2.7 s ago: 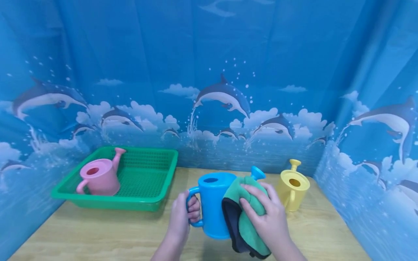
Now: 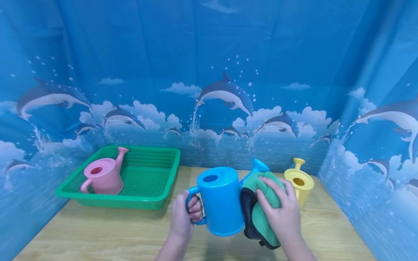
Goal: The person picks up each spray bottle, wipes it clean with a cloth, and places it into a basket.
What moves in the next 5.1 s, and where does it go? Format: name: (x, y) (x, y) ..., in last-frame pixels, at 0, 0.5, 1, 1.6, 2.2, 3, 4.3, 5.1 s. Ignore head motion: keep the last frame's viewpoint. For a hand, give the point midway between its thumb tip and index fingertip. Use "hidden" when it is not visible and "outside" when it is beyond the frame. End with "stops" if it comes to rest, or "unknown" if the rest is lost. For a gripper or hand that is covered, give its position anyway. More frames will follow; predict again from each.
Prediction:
blue watering can: (221, 201) (213, 195) (217, 198) (215, 197) (215, 198) (222, 201) (216, 194) (219, 198)
green and black cloth: (260, 210) (248, 226) (254, 222) (254, 219) (252, 228) (260, 218) (273, 221) (276, 220)
left hand: (187, 200) (176, 196) (182, 197) (181, 197) (180, 195) (193, 203) (187, 194) (197, 201)
right hand: (256, 187) (242, 206) (250, 198) (249, 194) (245, 207) (255, 189) (269, 194) (273, 192)

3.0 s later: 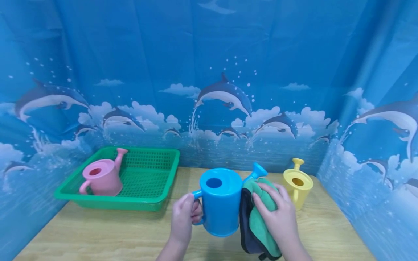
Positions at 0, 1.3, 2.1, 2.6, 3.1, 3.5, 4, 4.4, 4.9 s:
blue watering can: (221, 202) (215, 195) (218, 199) (222, 201) (221, 201) (225, 205) (223, 208) (221, 209) (219, 205)
green and black cloth: (259, 219) (272, 221) (275, 220) (277, 220) (277, 221) (274, 221) (267, 207) (260, 209) (265, 215)
left hand: (192, 204) (186, 195) (196, 202) (207, 210) (215, 216) (218, 223) (220, 229) (223, 234) (225, 232)
right hand: (254, 190) (267, 195) (272, 193) (273, 194) (273, 194) (268, 194) (251, 187) (233, 192) (235, 201)

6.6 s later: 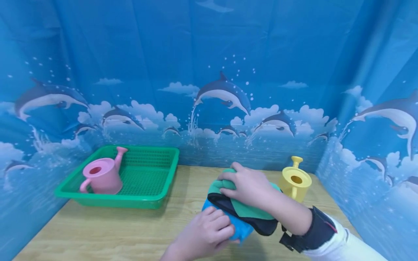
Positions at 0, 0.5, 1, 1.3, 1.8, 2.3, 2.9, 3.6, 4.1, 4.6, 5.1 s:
blue watering can: (229, 217) (218, 204) (221, 206) (227, 213) (220, 205) (224, 207) (226, 209) (220, 203) (228, 209) (225, 206) (225, 205)
green and black cloth: (244, 202) (252, 204) (256, 204) (250, 201) (259, 203) (259, 202) (253, 194) (271, 201) (260, 195) (261, 197) (271, 201)
left hand: (233, 238) (225, 230) (228, 233) (233, 240) (226, 231) (229, 235) (229, 237) (224, 232) (232, 244) (228, 237) (229, 236)
right hand: (219, 187) (226, 188) (228, 186) (223, 181) (231, 183) (232, 180) (227, 174) (240, 180) (230, 174) (233, 176) (239, 180)

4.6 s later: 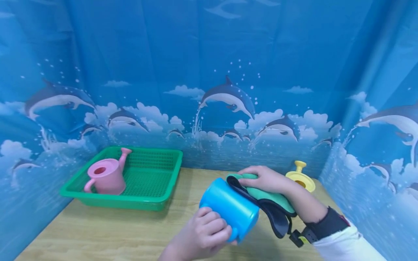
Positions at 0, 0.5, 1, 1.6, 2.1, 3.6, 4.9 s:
blue watering can: (229, 208) (229, 207) (236, 214) (228, 206) (231, 208) (236, 216) (224, 205)
green and black cloth: (265, 200) (275, 205) (265, 197) (273, 202) (272, 202) (274, 208) (281, 209)
left hand: (232, 240) (233, 239) (240, 250) (231, 239) (235, 243) (239, 250) (226, 231)
right hand: (236, 178) (243, 183) (234, 175) (241, 180) (243, 180) (240, 187) (249, 188)

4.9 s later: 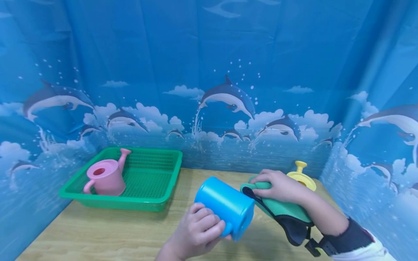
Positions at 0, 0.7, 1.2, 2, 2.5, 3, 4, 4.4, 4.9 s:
blue watering can: (225, 207) (212, 194) (202, 188) (185, 176) (175, 173) (163, 166) (144, 165) (140, 170) (136, 173)
green and black cloth: (282, 210) (288, 220) (290, 222) (284, 232) stops
left hand: (227, 233) (214, 218) (198, 204) (169, 186) (157, 178) (144, 169) (127, 161) (123, 167) (118, 170)
right hand: (249, 189) (259, 195) (264, 196) (269, 209) (270, 211) stops

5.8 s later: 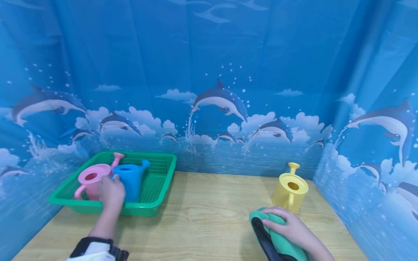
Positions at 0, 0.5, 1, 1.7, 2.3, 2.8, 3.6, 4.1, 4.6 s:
green and black cloth: (276, 236) (275, 235) (275, 235) (275, 237) (274, 237) (274, 237) (286, 236) (299, 232) (313, 233)
left hand: (111, 178) (110, 178) (108, 177) (103, 184) (105, 191) (104, 196) (108, 178) (157, 163) (221, 182)
right hand: (261, 217) (260, 216) (260, 217) (260, 217) (259, 219) (259, 219) (269, 212) (287, 206) (301, 201)

